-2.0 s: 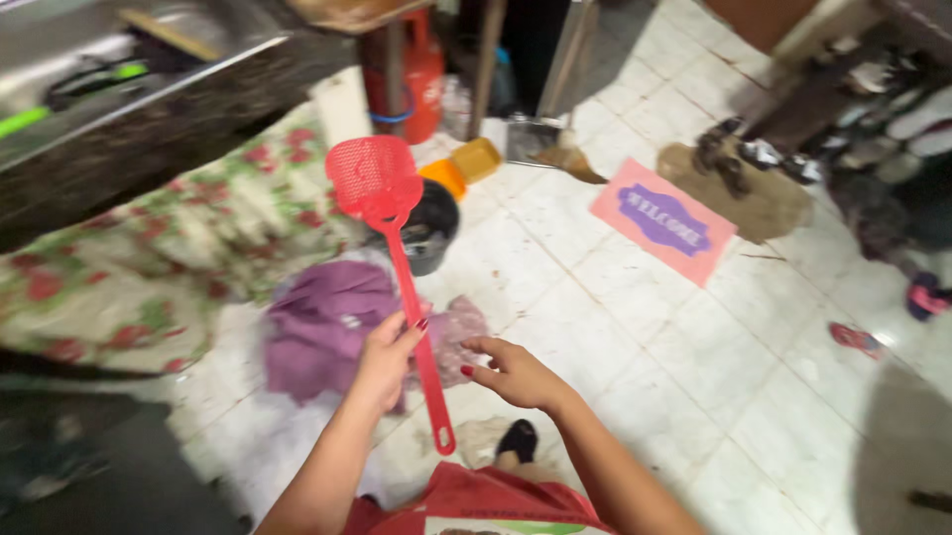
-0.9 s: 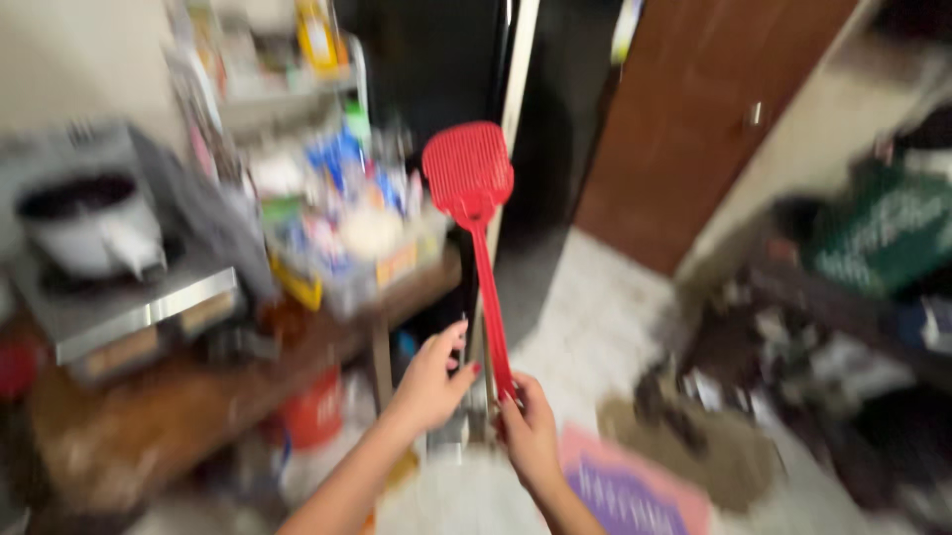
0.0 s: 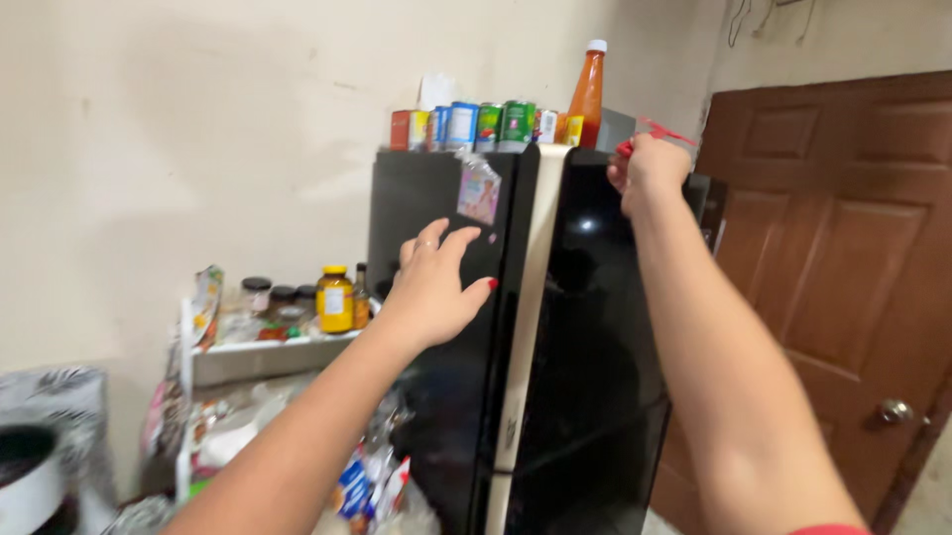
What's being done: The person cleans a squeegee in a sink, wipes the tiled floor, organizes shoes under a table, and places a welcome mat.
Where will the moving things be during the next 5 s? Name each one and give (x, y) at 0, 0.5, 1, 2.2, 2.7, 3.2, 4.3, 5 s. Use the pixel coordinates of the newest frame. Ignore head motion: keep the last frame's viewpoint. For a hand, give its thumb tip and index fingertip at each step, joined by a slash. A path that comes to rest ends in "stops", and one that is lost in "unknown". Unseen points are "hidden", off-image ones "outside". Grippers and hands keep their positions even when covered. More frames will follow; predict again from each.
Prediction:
left hand: (486, 287)/(472, 229) (531, 161)/(504, 130) (534, 176)/(504, 132) unknown
right hand: (637, 136)/(631, 138) (580, 144)/(572, 151) (563, 152)/(565, 158) outside outside outside outside outside

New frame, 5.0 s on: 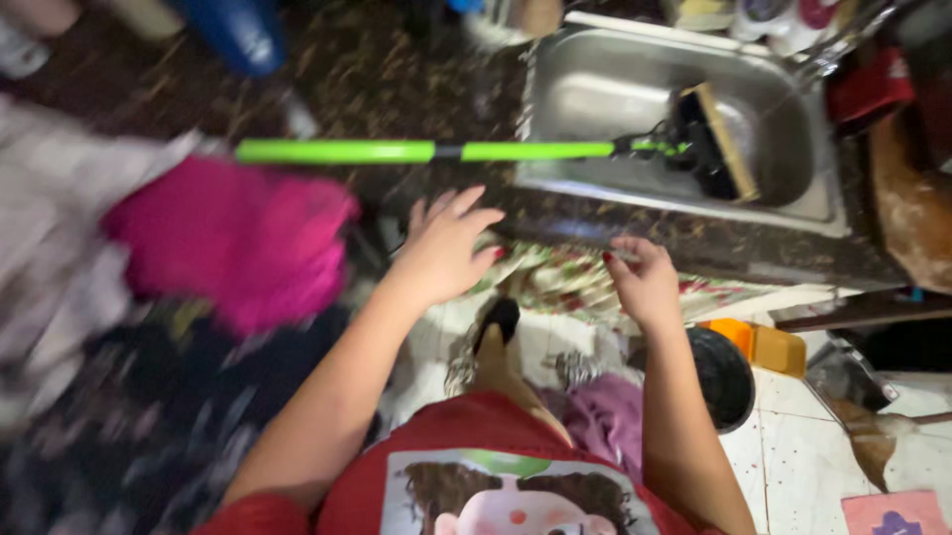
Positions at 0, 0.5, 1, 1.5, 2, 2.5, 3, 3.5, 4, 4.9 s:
green-handled sponge squeegee mop: (498, 152) (429, 191) (435, 176) (445, 155) (450, 156) (461, 143) (465, 146) (488, 178) (558, 180) (586, 178)
left hand: (494, 257)/(497, 216) (413, 214)/(406, 194) (410, 198)/(423, 184) (420, 197)/(430, 183) (418, 195)/(428, 181) (445, 164)/(432, 157) (440, 161)/(424, 147) (463, 191)/(461, 175) (567, 201)/(571, 181) (582, 202)/(584, 176)
right hand: (609, 260)/(618, 246) (599, 158)/(633, 149) (595, 158)/(628, 152) (582, 127)/(608, 114) (565, 129)/(580, 121) (649, 153)/(648, 160) (631, 164)/(659, 170) (621, 169)/(648, 173) (622, 183)/(649, 183) (615, 182)/(640, 185)

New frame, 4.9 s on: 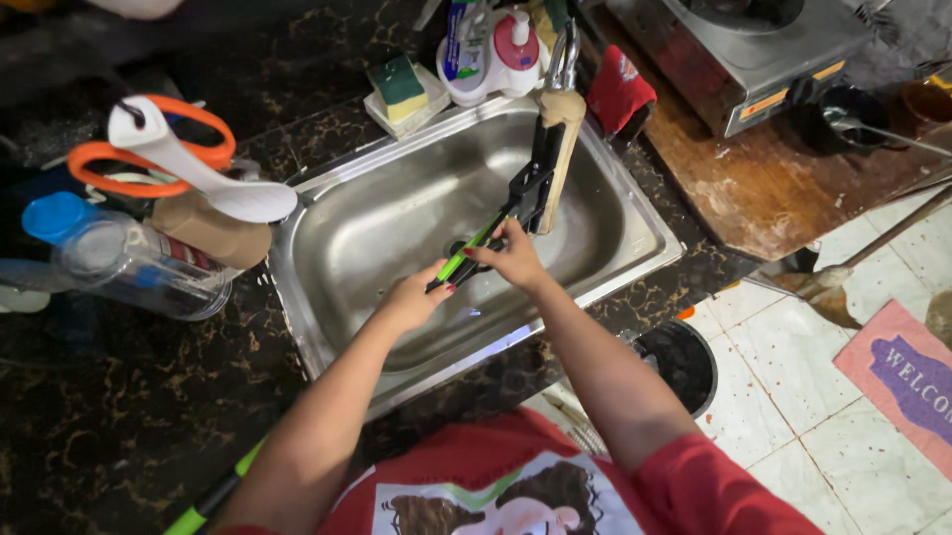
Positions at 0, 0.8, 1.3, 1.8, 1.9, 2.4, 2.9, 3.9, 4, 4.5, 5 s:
green-handled sponge squeegee mop: (433, 285) (433, 283) (431, 280) (428, 277) (429, 276) (433, 277) (433, 275) (388, 346) (386, 357) (393, 364) (391, 365)
left hand: (452, 289)/(442, 258) (451, 288)/(444, 256) (448, 285)/(442, 253) (445, 283)/(437, 251) (447, 280)/(439, 249) (452, 281)/(443, 251) (453, 280)/(442, 248) (427, 304)/(424, 305) (428, 310)/(431, 305) (442, 319)/(453, 276) (439, 317)/(445, 271)
right hand: (473, 252)/(497, 239) (473, 247)/(496, 231) (471, 243)/(493, 228) (467, 240)/(489, 223) (470, 240)/(492, 223) (477, 238)/(498, 224) (475, 236)/(492, 220) (491, 219)/(492, 223) (499, 226)/(497, 225) (551, 272)/(555, 290) (534, 320)/(540, 342)

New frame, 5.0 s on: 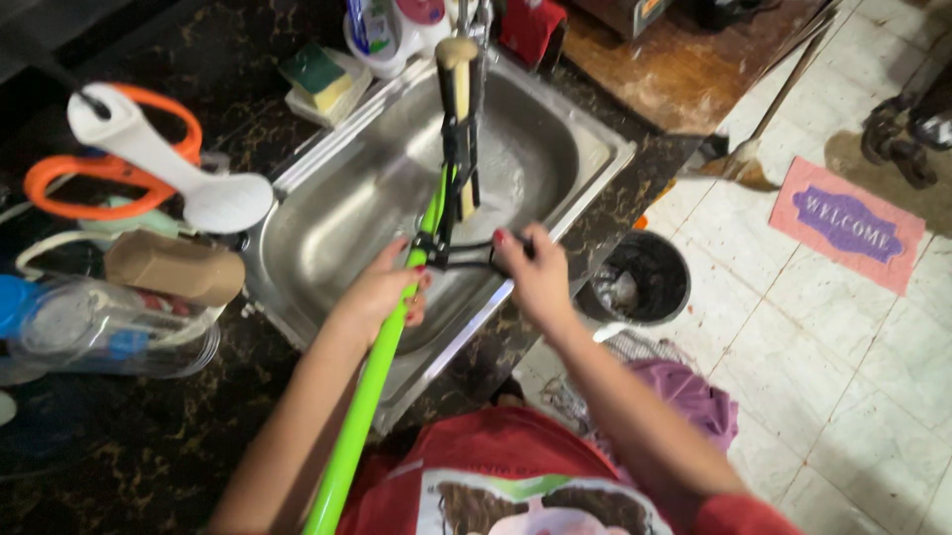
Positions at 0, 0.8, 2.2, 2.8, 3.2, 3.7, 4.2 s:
green-handled sponge squeegee mop: (390, 334) (408, 333) (418, 307) (418, 318) stops
left hand: (417, 274)/(407, 238) (439, 281)/(438, 246) (445, 225)/(457, 227) (449, 257)/(443, 224) (441, 253)/(422, 208) (439, 262)/(396, 190) (445, 256)/(402, 196)
right hand: (502, 240)/(514, 259) (508, 202)/(516, 214) (454, 205)/(436, 209) (429, 212)/(434, 208) (436, 210)/(433, 210) (433, 219)/(460, 199) (426, 220)/(460, 188)

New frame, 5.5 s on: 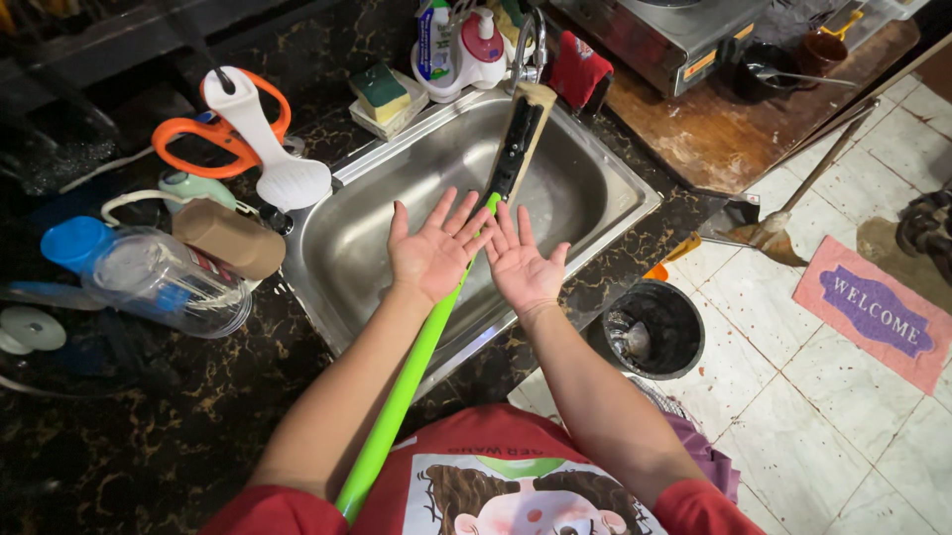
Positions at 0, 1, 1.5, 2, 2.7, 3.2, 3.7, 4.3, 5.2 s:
green-handled sponge squeegee mop: (437, 318) (433, 317) (439, 322) (437, 322) (422, 325) stops
left hand: (395, 200)/(455, 187) (404, 191)/(455, 180) (420, 193)/(468, 183) (426, 191)/(465, 181) (460, 250)/(451, 227) (470, 265)/(454, 233) (378, 187)/(427, 157) (409, 203)/(415, 161) (414, 237)/(416, 240)
right hand: (572, 241)/(519, 203) (499, 248)/(494, 247) (487, 254)/(491, 260) (615, 227)/(601, 228) (460, 255)/(471, 233) (466, 261)/(477, 234) (461, 258)/(479, 232) (462, 252)/(475, 223) (463, 251)/(469, 230)

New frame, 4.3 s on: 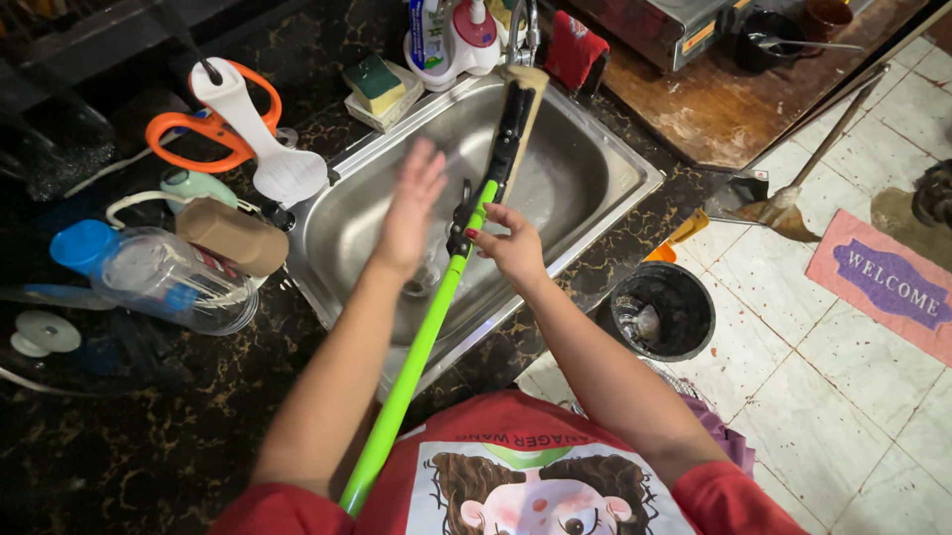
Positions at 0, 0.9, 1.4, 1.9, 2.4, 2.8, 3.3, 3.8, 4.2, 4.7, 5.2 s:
left hand: (417, 181)/(422, 141) (424, 219)/(426, 223) (455, 234)/(440, 213) (448, 233)/(439, 217) (452, 230)/(442, 211) (453, 226)/(443, 207) (455, 230)/(446, 213) (452, 221)/(457, 211) (452, 206)/(428, 184) (453, 213)/(475, 232) (468, 259)/(483, 244)
right hand: (473, 235)/(485, 206) (474, 235)/(480, 214) (471, 235)/(477, 213) (559, 235)/(569, 233) (554, 246)/(565, 223) (632, 198)/(584, 171) (452, 256)/(473, 219) (440, 259)/(470, 211) (459, 251)/(472, 211) (470, 235)/(482, 215) (476, 238)/(494, 207)

